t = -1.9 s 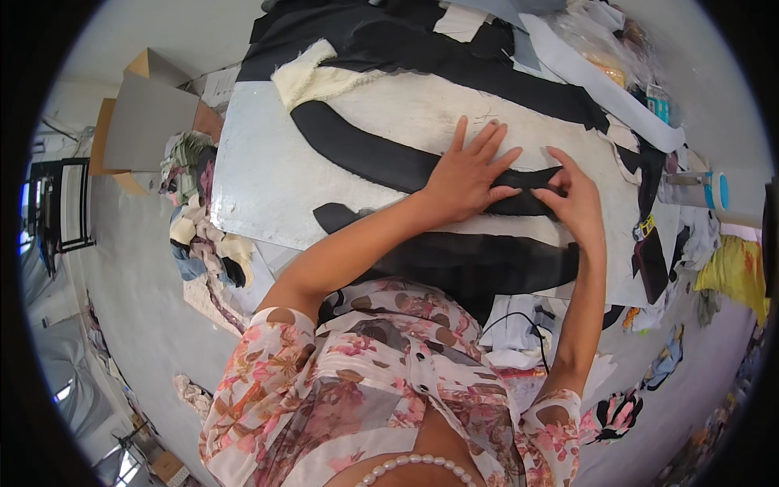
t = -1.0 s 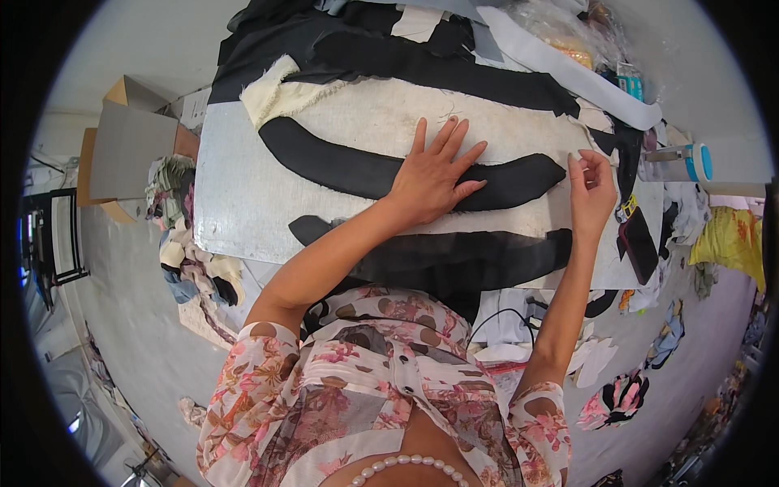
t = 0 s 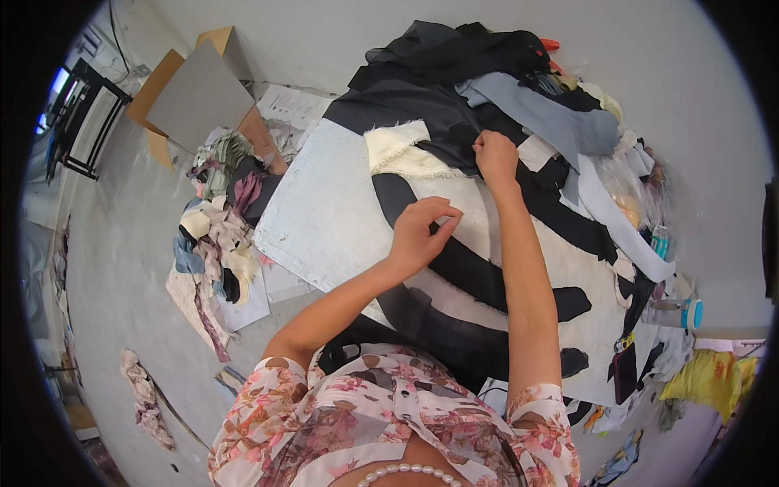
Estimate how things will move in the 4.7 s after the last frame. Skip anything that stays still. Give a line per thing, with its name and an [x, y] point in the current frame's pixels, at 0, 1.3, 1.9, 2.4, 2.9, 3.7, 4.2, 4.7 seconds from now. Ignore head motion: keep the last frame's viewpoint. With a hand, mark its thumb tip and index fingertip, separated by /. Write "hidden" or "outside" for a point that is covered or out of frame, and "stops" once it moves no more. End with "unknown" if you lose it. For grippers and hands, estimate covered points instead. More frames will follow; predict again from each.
opaque black curved fabric strip: [533, 191] [543, 206] [545, 208] [548, 229] [559, 202] [448, 265] [449, 257] [450, 258]
left hand: [454, 218]/[455, 210] [520, 131]/[512, 139] [545, 136]/[531, 135] [520, 134]/[543, 157] [547, 150]/[541, 152] [385, 192]/[380, 199] [384, 178]/[375, 178] [420, 194]/[417, 169]
right hand: [473, 145]/[480, 144] [537, 188]/[535, 188] [523, 184]/[540, 171] [544, 177]/[539, 166] [598, 253]/[602, 235] [486, 313]/[498, 294] [480, 295]/[495, 275] [481, 292]/[495, 272]

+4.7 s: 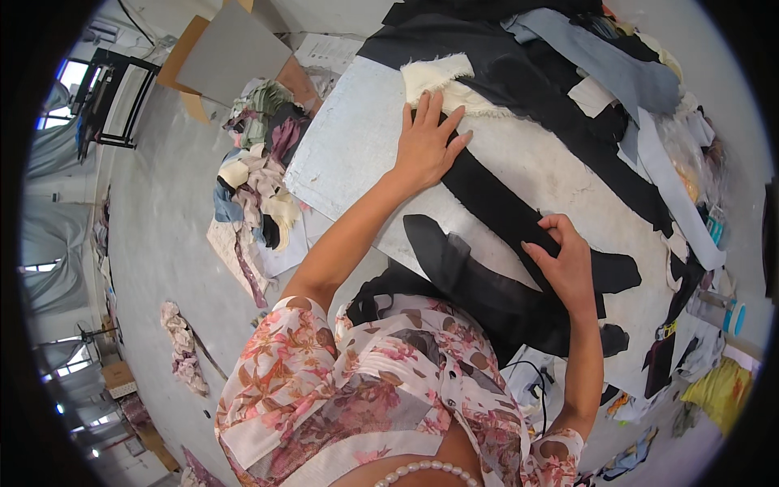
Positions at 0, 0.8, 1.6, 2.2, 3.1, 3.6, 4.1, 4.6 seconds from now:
opaque black curved fabric strip: [497, 207] [510, 218] [516, 226] [513, 222] [512, 219] stops
left hand: [465, 134]/[462, 107] [506, 177]/[510, 140] [539, 214]/[553, 184] [534, 205]/[551, 180] [577, 263]/[593, 226] [575, 261]/[591, 227] [527, 212]/[546, 180] [433, 243]/[442, 218]
right hand: [527, 248]/[543, 227] [544, 251]/[559, 230] [571, 262]/[585, 244] [591, 264]/[606, 251] [626, 279]/[639, 264] [638, 261]/[645, 260] [574, 280]/[578, 276] [469, 255]/[476, 243]

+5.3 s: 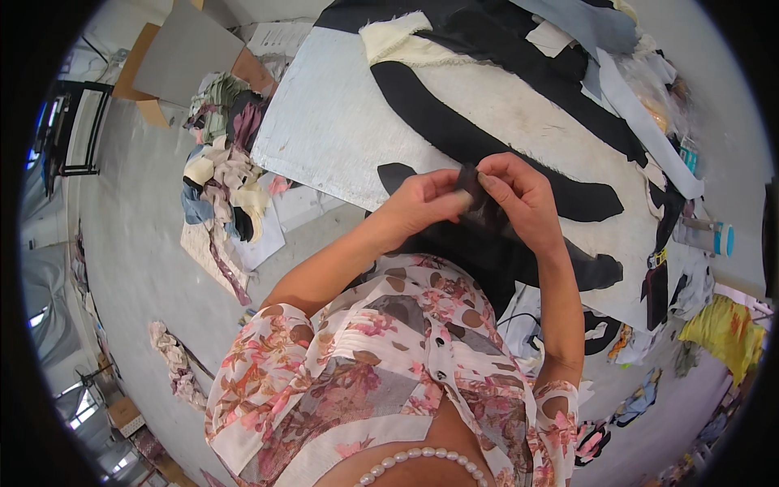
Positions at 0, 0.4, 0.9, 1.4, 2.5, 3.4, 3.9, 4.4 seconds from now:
sheer black curved fabric strip: [517, 237] [540, 200] [510, 180] [476, 159] [470, 156] [478, 166] [479, 170] [469, 172]
left hand: [462, 192]/[469, 172] [498, 146]/[500, 143] [424, 95]/[416, 92] [387, 82]/[377, 70] [380, 79]/[373, 60] [460, 117]/[456, 80] [487, 146]/[493, 107] [515, 175]/[525, 137]
right hand: [485, 178]/[478, 173] [593, 247]/[595, 216] [586, 238]/[591, 208] [545, 198]/[549, 174] [543, 194]/[548, 173] [546, 198]/[554, 170] [552, 199]/[561, 170] [573, 205]/[580, 178]

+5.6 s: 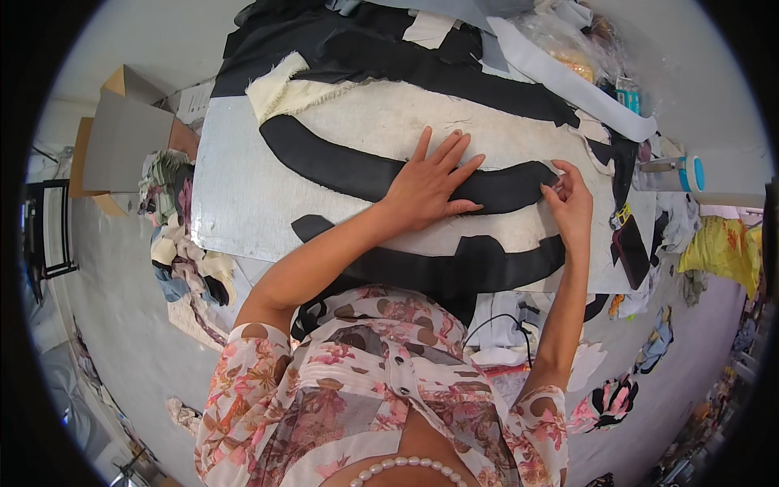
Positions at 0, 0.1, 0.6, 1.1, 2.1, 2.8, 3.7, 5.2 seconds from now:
opaque black curved fabric strip: [448, 75] [448, 75] [448, 75] [465, 79] [450, 73] [548, 73] [382, 175] [407, 183]
right hand: [543, 189]/[553, 164] [548, 186]/[562, 165] [537, 147]/[531, 158] [366, 51]/[375, 43] [419, 32]/outside [631, 138]/[642, 135] [431, 198]/[444, 184] [457, 189]/[461, 162]

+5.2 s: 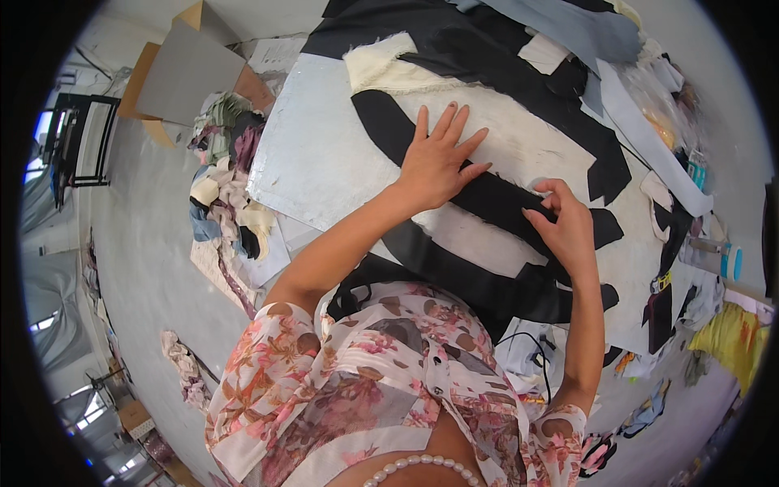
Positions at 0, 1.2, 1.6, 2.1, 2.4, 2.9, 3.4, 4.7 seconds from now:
sheer black curved fabric strip: [470, 280] [470, 280] [470, 280] [470, 280] [470, 280] [477, 280] [507, 288] [488, 280]
left hand: [482, 167]/[486, 131] [541, 206]/[550, 169] [558, 228]/[568, 187] [556, 225]/[568, 186] [530, 211]/[551, 174] [406, 229]/[426, 213] [398, 224]/[422, 211] [388, 225]/[391, 201]
right hand: [531, 214]/[542, 190] [577, 222]/[591, 202] [605, 229]/[617, 210] [605, 207]/[607, 209] [585, 236]/[587, 235] [573, 278]/[580, 278] [634, 315]/[638, 304] [462, 226]/[458, 222]

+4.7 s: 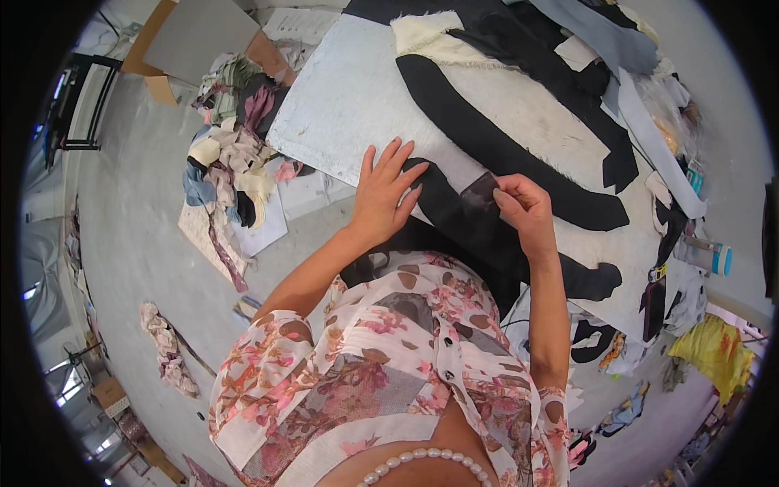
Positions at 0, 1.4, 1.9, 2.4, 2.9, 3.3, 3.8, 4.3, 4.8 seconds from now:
sheer black curved fabric strip: [514, 250] [519, 183] [492, 152] [489, 148] [495, 155] [503, 159] [510, 167] stops
left hand: [416, 189]/[423, 166] [446, 92]/[444, 98] [405, 68]/[397, 73] [406, 67]/[393, 69] [444, 82]/[440, 56] [487, 120]/[488, 87] [519, 155]/[528, 120] [552, 194]/[563, 159] [552, 196]/[562, 158]
right hand: [494, 194]/[490, 191] [584, 246]/[591, 221] [553, 201]/[560, 179] [553, 195]/[560, 173] [553, 194]/[560, 171] [554, 194]/[565, 170] [566, 200]/[577, 175] [589, 215]/[599, 193] [601, 217]/[618, 200]

